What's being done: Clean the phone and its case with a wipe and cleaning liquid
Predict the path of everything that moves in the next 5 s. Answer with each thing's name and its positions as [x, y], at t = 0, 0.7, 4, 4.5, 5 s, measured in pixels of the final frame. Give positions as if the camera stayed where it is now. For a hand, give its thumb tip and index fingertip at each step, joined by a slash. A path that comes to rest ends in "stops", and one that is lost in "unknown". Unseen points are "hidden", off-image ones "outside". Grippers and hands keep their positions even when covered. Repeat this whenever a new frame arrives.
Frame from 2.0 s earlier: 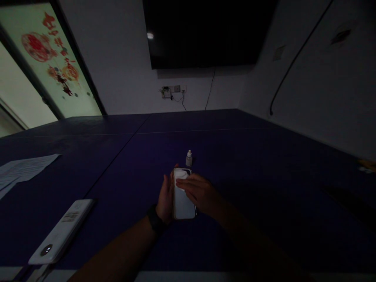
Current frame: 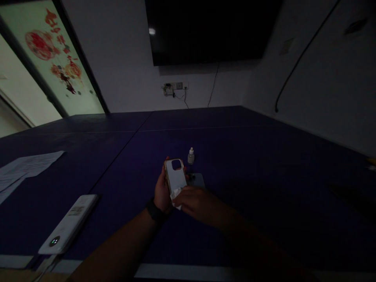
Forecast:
patterned phone case with white lining: [177, 182] [173, 180] hidden hidden [184, 190]
white cleaning wipe: [177, 197] [182, 186] [177, 212] [178, 198] [195, 173]
right hand: [179, 203]/[173, 205] [184, 192]/[178, 192] [178, 220]/[173, 222] [179, 210]/[172, 211] [199, 180]/[192, 175]

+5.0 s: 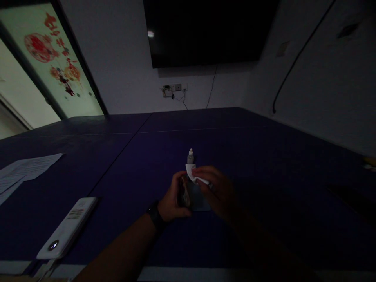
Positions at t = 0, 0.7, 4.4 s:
white cleaning wipe: [194, 174] [187, 190] [168, 192]
left hand: [190, 213]/[188, 175] [188, 220]/[194, 182] unknown
right hand: [199, 181]/[191, 177] [192, 199]/[182, 198] [172, 215]/[165, 192]

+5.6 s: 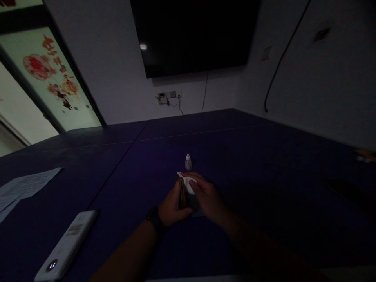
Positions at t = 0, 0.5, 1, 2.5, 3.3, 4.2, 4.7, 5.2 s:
patterned phone case with white lining: [183, 195] [182, 199] [181, 196] [179, 199] [177, 194] [188, 206] [186, 203] [184, 202]
white cleaning wipe: [188, 183] [184, 186] [197, 172] [183, 180] [183, 185] [181, 179] [179, 188] [176, 186]
left hand: [193, 213]/[189, 178] [193, 211]/[192, 185] [168, 184]/[182, 175] [168, 176]/[184, 177] [164, 176]/[179, 179] [175, 180]/[186, 179] [174, 180]/[186, 181] [172, 179]/[183, 180]
right hand: [189, 181]/[179, 177] [191, 196]/[177, 191] [198, 174]/[191, 171] [189, 194]/[175, 187] [185, 199]/[175, 195] [186, 189]/[174, 181] [185, 197]/[172, 193] [185, 195]/[171, 191]

